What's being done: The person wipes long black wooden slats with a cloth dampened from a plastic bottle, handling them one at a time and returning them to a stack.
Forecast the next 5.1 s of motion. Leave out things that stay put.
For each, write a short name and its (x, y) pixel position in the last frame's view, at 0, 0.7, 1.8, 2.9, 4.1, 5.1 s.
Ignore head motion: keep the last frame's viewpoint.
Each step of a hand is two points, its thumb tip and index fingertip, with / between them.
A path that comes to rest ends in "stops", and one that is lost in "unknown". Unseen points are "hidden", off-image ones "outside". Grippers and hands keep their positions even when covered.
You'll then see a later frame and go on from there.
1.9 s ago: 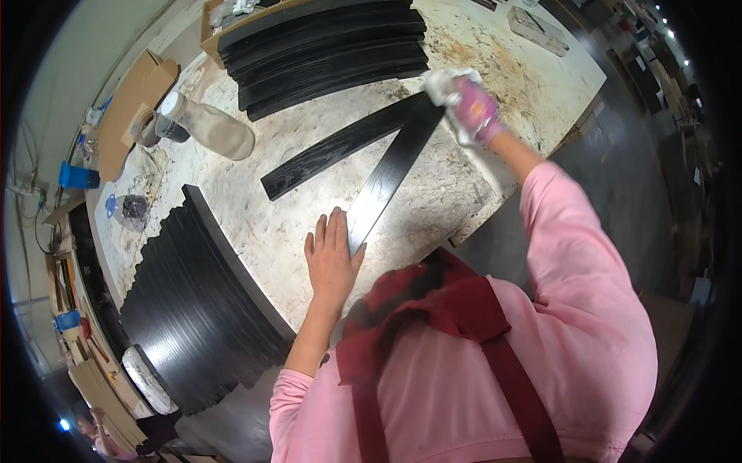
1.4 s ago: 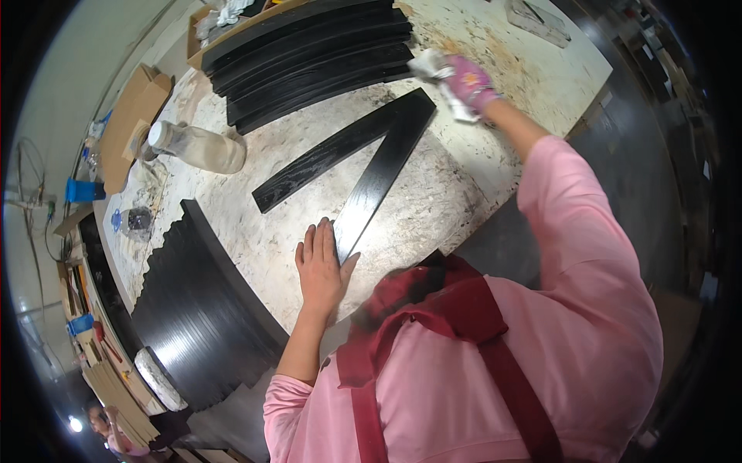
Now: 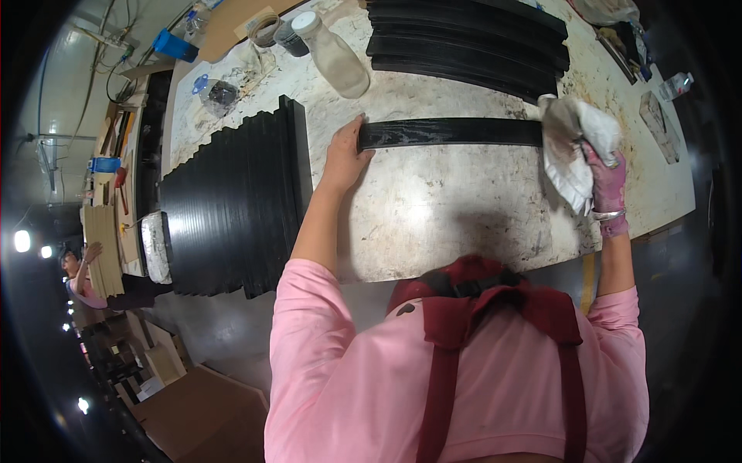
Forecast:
white wiping cloth: (573, 145) (473, 127) (523, 115) (444, 149) (506, 179) (546, 175)
plastic bottle with white cap: (334, 58) (334, 58) (334, 58) (334, 58) (455, 139) (358, 44)
long black wooden slat: (454, 131) (458, 150) (458, 149) (487, 138) (477, 141) (477, 141)
left hand: (374, 154)/(363, 114) (404, 194)/(372, 146) (396, 192)/(375, 154) (389, 197)/(381, 167) (410, 140)/(449, 113) (372, 64)/(339, 35)
right hand: (585, 148)/(590, 135) (454, 141)/(460, 139) (499, 119)/(501, 110) (428, 164)/(430, 159) (526, 182)/(511, 162) (572, 189)/(566, 173)

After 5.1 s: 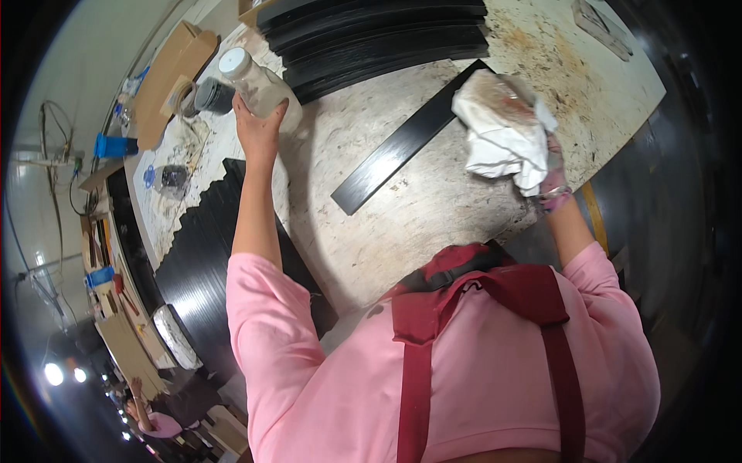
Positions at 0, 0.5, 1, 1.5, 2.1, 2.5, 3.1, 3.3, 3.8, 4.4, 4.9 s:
white wiping cloth: (503, 127) (370, 140) (437, 120) (541, 65) (367, 227) (366, 249) (385, 178) (445, 96) (400, 170) (394, 175) (457, 104)
long black wooden slat: (408, 139) (429, 115) (406, 166) (416, 168) (404, 168) (407, 176) (393, 234) (408, 188) (413, 126) (428, 117) (401, 209)
left hand: (286, 101)/(245, 87) (363, 214)/(336, 188) (358, 253)/(337, 227) (355, 262)/(372, 257) (354, 232)/(382, 225) (361, 249)/(379, 241) (361, 288)/(367, 288) (362, 292)/(354, 285) (415, 85)/(395, 94) (354, 108)/(359, 126) (393, 282)/(379, 275)
right hand: (534, 129)/(521, 116) (386, 190)/(369, 176) (423, 160)/(416, 141) (533, 57)/(533, 51) (390, 228)/(375, 210) (391, 228)/(377, 215) (405, 180)/(405, 172) (440, 102)/(448, 111) (414, 209)/(401, 197) (408, 202)/(398, 195) (452, 98)/(445, 96)

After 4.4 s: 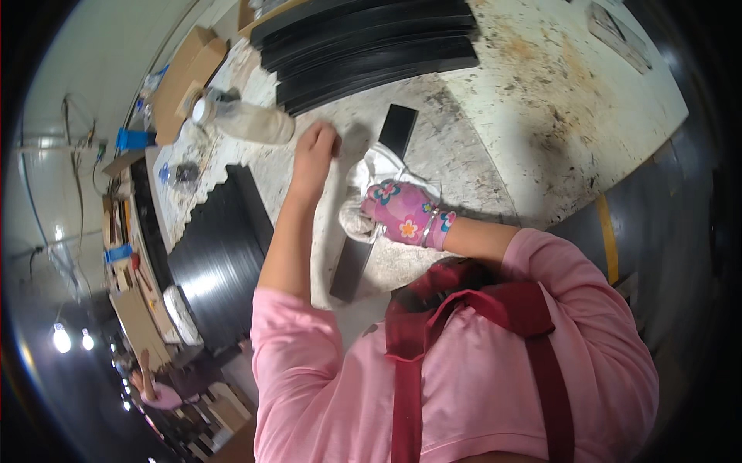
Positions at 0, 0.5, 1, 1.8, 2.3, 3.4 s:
white wiping cloth: (371, 191) (432, 125) (496, 138) (514, 119) (518, 86) (522, 93)
plastic bottle with white cap: (247, 120) (247, 120) (247, 120) (244, 119) (231, 103) (236, 104)
long black wooden slat: (392, 141) (370, 211) (346, 212) hidden hidden hidden
left hand: (332, 127)/(338, 144) (365, 290)/(353, 282) (357, 266)/(340, 259) (263, 127)/(215, 139) (241, 112)/(219, 126) (338, 223)/(296, 198)
right hand: (382, 218)/(374, 210) (424, 119)/(421, 116) (497, 129)/(493, 120) (526, 110)/(517, 105) (536, 75)/(517, 68) (531, 72)/(519, 70)

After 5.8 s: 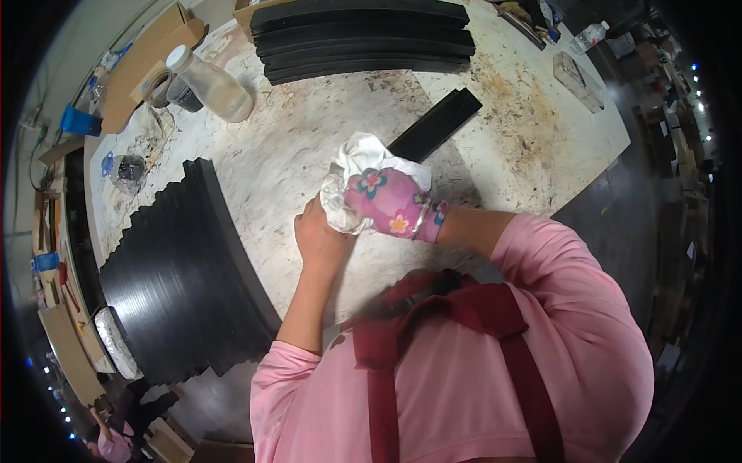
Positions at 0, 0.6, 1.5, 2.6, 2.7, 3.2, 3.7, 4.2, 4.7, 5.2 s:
white wiping cloth: (357, 171) (494, 137) (438, 191) (496, 142) (489, 130) (373, 153) (380, 138) (493, 99) (458, 79) (454, 81)
plastic bottle with white cap: (213, 88) (209, 89) (346, 137) (257, 69) stops
long black wooden slat: (415, 141) (383, 173) (383, 173) (383, 173) (383, 173) (422, 131) (362, 193) (409, 153) (403, 155) (401, 156)
small bunch of black wooden slats: (422, 146) (388, 177) (388, 177) (388, 177) (388, 177) (427, 136) (366, 198) (417, 156) (412, 159) (411, 160)
left hand: (362, 219)/(337, 192) (224, 101)/(177, 101) (316, 140)/(361, 112) (279, 115)/(236, 95) (319, 187)/(284, 148) (348, 227)/(326, 201) (346, 233)/(321, 204) stops
right hand: (383, 151)/(384, 145) (522, 122)/(508, 111) (453, 206)/(437, 188) (515, 145)/(511, 132) (483, 139)/(486, 130) (372, 181)/(370, 163) (392, 160)/(390, 151) (486, 84)/(485, 85) (451, 83)/(451, 83) (453, 88)/(452, 86)

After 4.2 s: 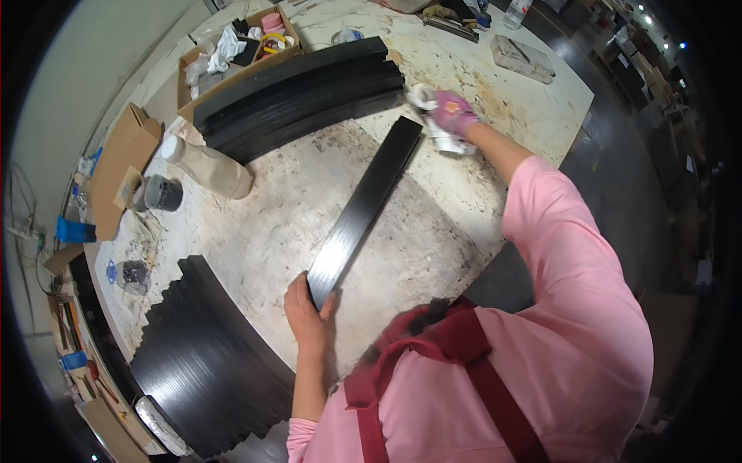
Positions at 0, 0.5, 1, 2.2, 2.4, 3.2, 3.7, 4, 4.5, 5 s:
white wiping cloth: (434, 118) (393, 113) (389, 117) (472, 122) (427, 174) (362, 139) (389, 125) (413, 133) (414, 171) (402, 177)
long black wooden slat: (363, 208) (358, 212) (356, 214) (353, 226) (352, 245) (356, 253) (359, 255) (348, 258) (252, 322) (251, 321)
small bunch of black wooden slats: (369, 212) (365, 216) (364, 218) (332, 274) stops
left hand: (332, 295)/(303, 274) (330, 294)/(302, 275) (330, 294)/(302, 277) (307, 295)/(324, 293) (319, 303)/(346, 297) (330, 324)/(357, 321) (329, 333)/(351, 330) (338, 328)/(345, 317) (291, 374)/(270, 365) (303, 349)/(270, 337)
right hand: (421, 106)/(421, 106) (387, 120)/(389, 118) (389, 125)/(389, 123) (468, 108)/(470, 102) (421, 177)/(420, 162) (364, 172)/(365, 159) (379, 124)/(384, 120) (409, 123)/(410, 120) (409, 162)/(407, 152) (385, 180)/(389, 167)

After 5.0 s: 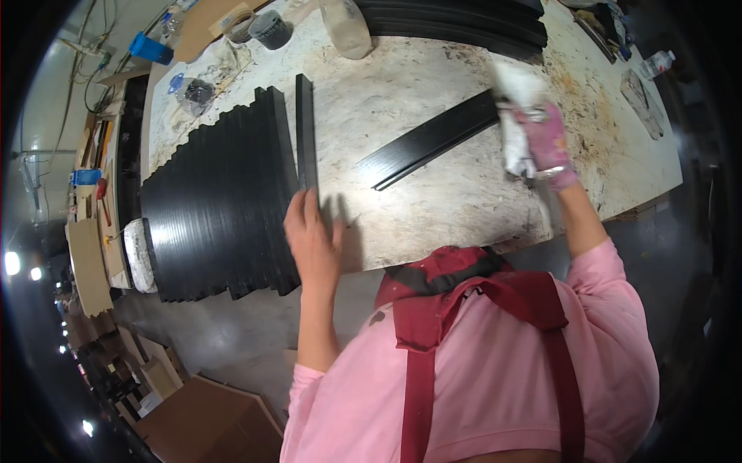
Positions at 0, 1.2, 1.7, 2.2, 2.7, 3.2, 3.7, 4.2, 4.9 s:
white wiping cloth: (518, 113) (501, 79) (538, 83) (511, 129) (487, 116) (493, 144) (513, 119) (553, 101) (443, 104)
plastic bottle with white cap: (344, 23) (344, 23) (344, 23) (335, 16) (413, 93) (407, 84) (410, 43) (339, 23) (339, 23)
small bunch of black wooden slats: (435, 138) (439, 131) (448, 123) (412, 151) (412, 151) (412, 151) (412, 151) (412, 151) (422, 150)
left hand: (337, 220)/(314, 189) (390, 187)/(369, 160) (389, 186)/(368, 158) (361, 36)/(311, 24) (374, 117)/(402, 68) (357, 96)/(410, 63) (377, 73)/(372, 29) (373, 103)/(334, 69) (398, 190)/(385, 158)
right hand: (503, 106)/(510, 100) (487, 94)/(493, 92) (536, 85)/(541, 73) (552, 133)/(527, 118) (512, 142)/(505, 124) (507, 155)/(493, 150) (551, 135)/(531, 118) (561, 101)/(549, 94) (461, 109)/(459, 100)

